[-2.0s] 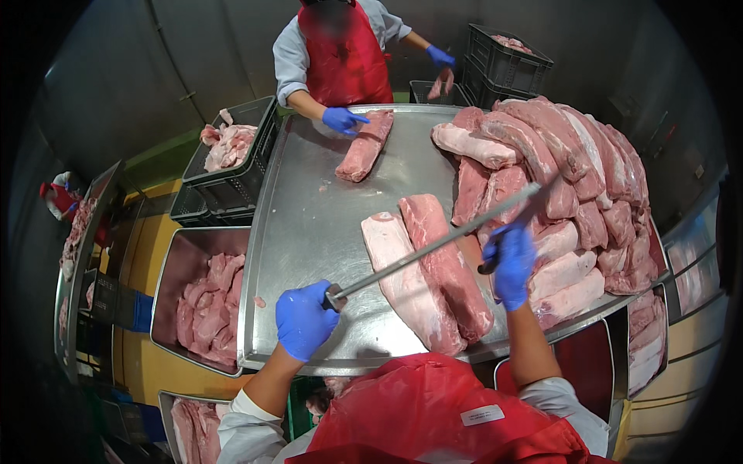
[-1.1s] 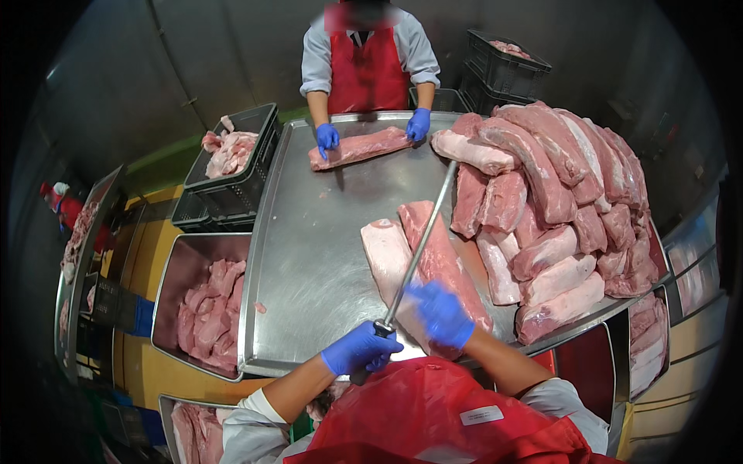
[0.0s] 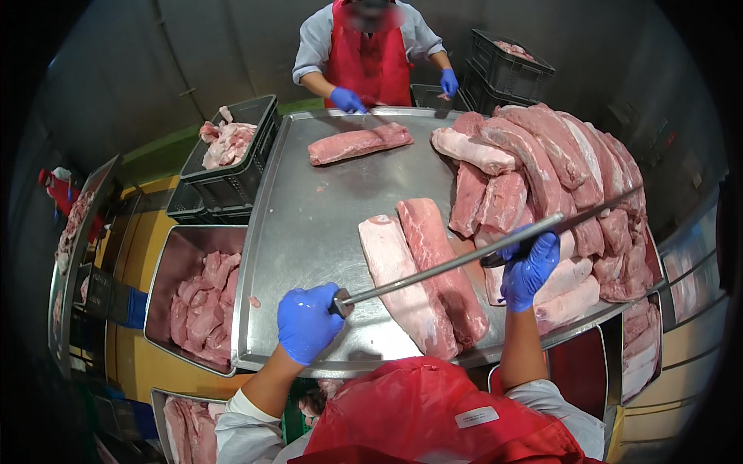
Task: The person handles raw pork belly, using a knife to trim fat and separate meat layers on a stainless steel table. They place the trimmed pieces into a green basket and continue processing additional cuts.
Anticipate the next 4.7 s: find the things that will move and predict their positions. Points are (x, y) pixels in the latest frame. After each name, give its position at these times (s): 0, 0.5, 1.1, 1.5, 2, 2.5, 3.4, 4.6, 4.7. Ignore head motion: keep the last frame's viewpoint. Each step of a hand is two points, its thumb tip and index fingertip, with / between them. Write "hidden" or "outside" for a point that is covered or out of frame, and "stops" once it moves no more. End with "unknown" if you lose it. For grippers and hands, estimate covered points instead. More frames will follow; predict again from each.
honing steel with black handle: (427, 273) (413, 264) (395, 262) (428, 264) (435, 274) (408, 263) (431, 256) (281, 204) (281, 204)
butcher knife with black handle: (567, 224) (367, 318) (521, 216) (542, 214) (540, 237) (381, 304) (542, 202) (484, 351) (489, 356)
left hand: (344, 302)/(336, 299) (396, 346)/(380, 350) (359, 321)/(350, 323) (352, 300)/(344, 302) (354, 305)/(345, 302) (389, 345)/(375, 349) (350, 302)/(343, 301) (401, 229)/(387, 214) (401, 232)/(389, 219)
right hand: (524, 242)/(506, 242) (402, 316)/(406, 301) (502, 237)/(498, 233) (502, 235)/(492, 238) (482, 253)/(476, 249) (418, 296)/(412, 277) (515, 218)/(499, 220) (483, 364)/(475, 374) (484, 368)/(475, 377)

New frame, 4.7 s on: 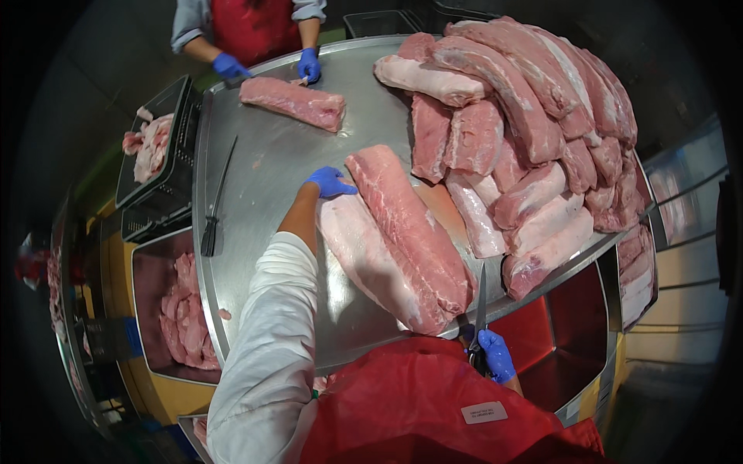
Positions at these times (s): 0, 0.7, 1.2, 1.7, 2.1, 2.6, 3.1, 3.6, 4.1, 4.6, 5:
butcher knife with black handle: (481, 318) (441, 289) (414, 263) (452, 265) (471, 259) (418, 278) (392, 299) (405, 312) (404, 300) (365, 299) (354, 284)
pork loin with white fat cap: (369, 261) (324, 305) (310, 323) (304, 264) (315, 264) (305, 261) (299, 262) (302, 261) (303, 261) (301, 260) (294, 260)
left hand: (355, 193)/(340, 179) (265, 336)/(257, 327) (309, 308)/(267, 322) (379, 291)/(364, 265) (371, 319)/(372, 293) (360, 297)/(354, 308) (362, 303)/(359, 311) (359, 307)/(355, 313) (358, 304)/(352, 308) (363, 308)/(360, 312) (369, 298)/(364, 309)
right hand: (478, 332)/(470, 342) (440, 307)/(432, 311) (418, 280)/(410, 276) (453, 273)/(445, 285) (474, 265)/(471, 278) (430, 293)/(431, 295) (406, 311)/(410, 305) (420, 321)/(423, 314) (424, 319)/(410, 293) (392, 319)/(372, 294) (375, 317)/(369, 287)

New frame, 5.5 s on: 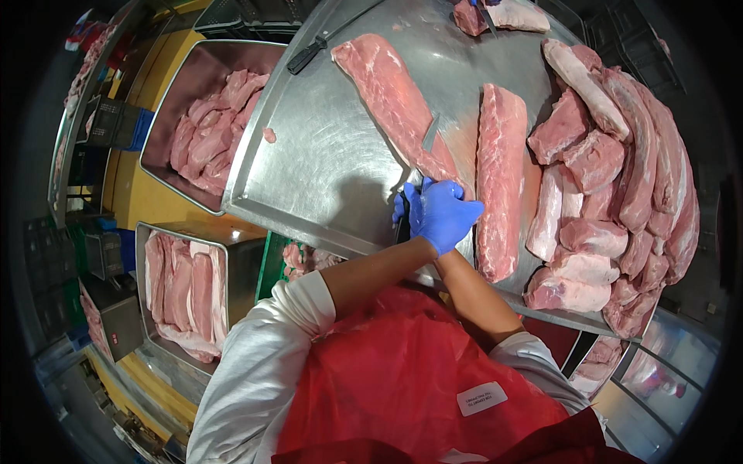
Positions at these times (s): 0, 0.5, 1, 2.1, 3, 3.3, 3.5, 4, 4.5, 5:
butcher knife with black handle: (418, 168) (398, 162) (371, 162) (326, 159) (414, 170) (397, 158) (343, 121) (348, 167) (315, 120) (339, 151)
pork loin with white fat cap: (399, 111) (397, 107) (396, 127) (356, 123) (390, 143) stops
long strip of pink meat: (434, 172) (430, 165) (425, 143) (349, 67) (330, 175) (320, 176) (321, 184) (317, 182) (314, 183) (309, 186)
left hand: (474, 208)/(460, 215) (481, 217)/(470, 219) (518, 219)/(500, 218) (535, 128)/(489, 111) (321, 135)/(310, 119) (312, 136)/(307, 122) (313, 138)/(309, 131) (294, 135)/(292, 139) (302, 128)/(294, 123) (293, 144)/(293, 141)
right hand: (405, 194)/(401, 191) (383, 175)/(386, 164) (360, 168)/(390, 142) (339, 171)/(339, 159) (422, 195)/(428, 165) (406, 184)/(406, 149) (354, 140)/(349, 110) (371, 185)/(354, 151) (324, 132)/(313, 100) (357, 173)/(343, 139)

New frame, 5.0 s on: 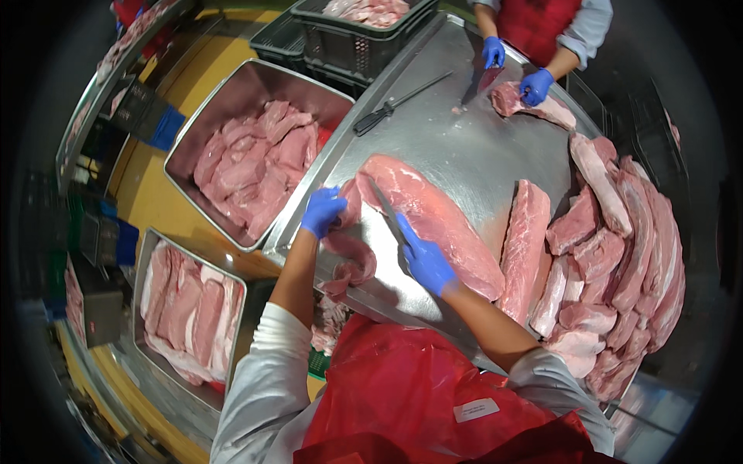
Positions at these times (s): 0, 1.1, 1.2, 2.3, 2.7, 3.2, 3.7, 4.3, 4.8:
butcher knife with black handle: (394, 225) (491, 295) (494, 296) (522, 348) (522, 353) (529, 304) (476, 267) (475, 274) (503, 288)
pork loin with white fat cap: (437, 220) (437, 220) (437, 220) (437, 220) (430, 230) (423, 236) (411, 223) (433, 225) (435, 211)
long strip of pink meat: (349, 246) (364, 252) (369, 249) (653, 114) hidden hidden hidden hidden hidden
left hand: (343, 203)/(341, 198) (347, 277)/(356, 237) (354, 280)/(363, 239) (635, 128)/(628, 115) (492, 255)/(492, 245) (417, 269)/(418, 245) (382, 181)/(385, 183) (436, 263)/(424, 248) (441, 259)/(441, 250)
right hand: (406, 248)/(401, 215) (485, 316)/(499, 289) (488, 318)/(502, 293) (511, 366)/(533, 350) (509, 364)/(525, 354) (518, 315)/(514, 314) (473, 280)/(466, 279) (472, 274)/(461, 269) (495, 293)/(488, 292)

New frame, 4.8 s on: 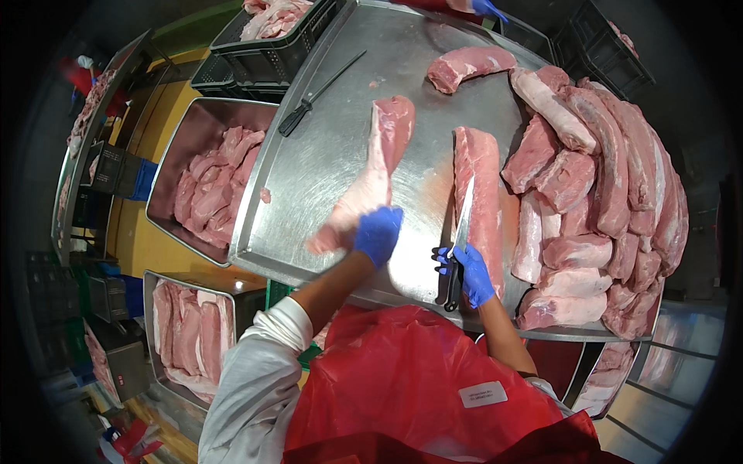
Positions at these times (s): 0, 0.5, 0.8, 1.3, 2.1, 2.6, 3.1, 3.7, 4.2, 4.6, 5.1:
butcher knife with black handle: (461, 239) (485, 247) (487, 255) (464, 237) (456, 260) (463, 239) (435, 244) (428, 215) (431, 211) (467, 269) (439, 225)
pork loin with white fat cap: (371, 183) (393, 181) (387, 184) (378, 194) (349, 197) (356, 176) (358, 175) (364, 174) (358, 173) (369, 178) (369, 178)
left hand: (384, 226)/(382, 218) (326, 227)/(341, 205) (322, 213)/(327, 181) (391, 195)/(392, 177) (373, 256)/(383, 222) (418, 195)/(418, 162) (424, 187)/(418, 182) (410, 189)/(413, 173) (382, 189)/(399, 172) (428, 217)/(435, 199) (426, 206)/(415, 207)
right hand: (454, 246)/(447, 248) (476, 255)/(473, 258) (481, 260)/(477, 262) (457, 245)/(454, 242) (451, 266)/(465, 247) (456, 249)/(473, 227) (430, 259)/(443, 238) (422, 221)/(436, 204) (428, 218)/(440, 197) (459, 287)/(473, 263) (434, 240)/(446, 219)

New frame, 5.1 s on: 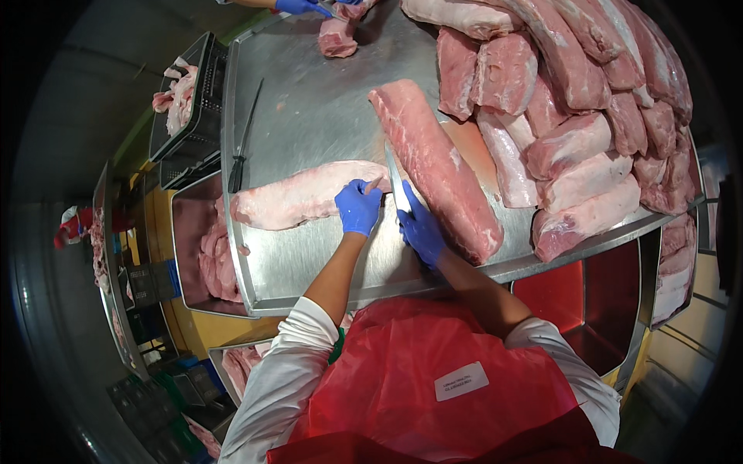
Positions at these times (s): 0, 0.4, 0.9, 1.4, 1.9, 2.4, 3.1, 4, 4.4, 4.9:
butcher knife with black handle: (401, 197) (398, 226) (404, 211) (377, 196) (358, 213) (345, 231) (314, 243) (285, 253) (285, 268) (266, 256)
pork loin with white fat cap: (310, 194) (305, 197) (301, 201) (295, 198) (295, 205) (300, 208) (295, 222) (296, 227) (292, 240) (306, 232)
long strip of white fat: hidden hidden (378, 185) (360, 184) (354, 189) (349, 196) (318, 204) (292, 210) (271, 221) (240, 222)
left hand: (377, 187)/(369, 193) (391, 184)/(385, 185) (404, 173)/(401, 168) (406, 162)/(398, 157) (405, 158)/(397, 152) (409, 165)/(401, 159) (385, 163)/(374, 158) (369, 166)/(352, 162) (317, 163)/(296, 163) (228, 146)/(213, 164)
right hand: (402, 216)/(406, 187) (394, 231)/(396, 205) (403, 232)/(402, 221) (385, 220)/(391, 194) (354, 233)/(362, 197) (341, 250)/(343, 217) (311, 253)/(308, 232) (279, 264)/(281, 241) (275, 272)/(275, 254) (260, 262)/(261, 249)

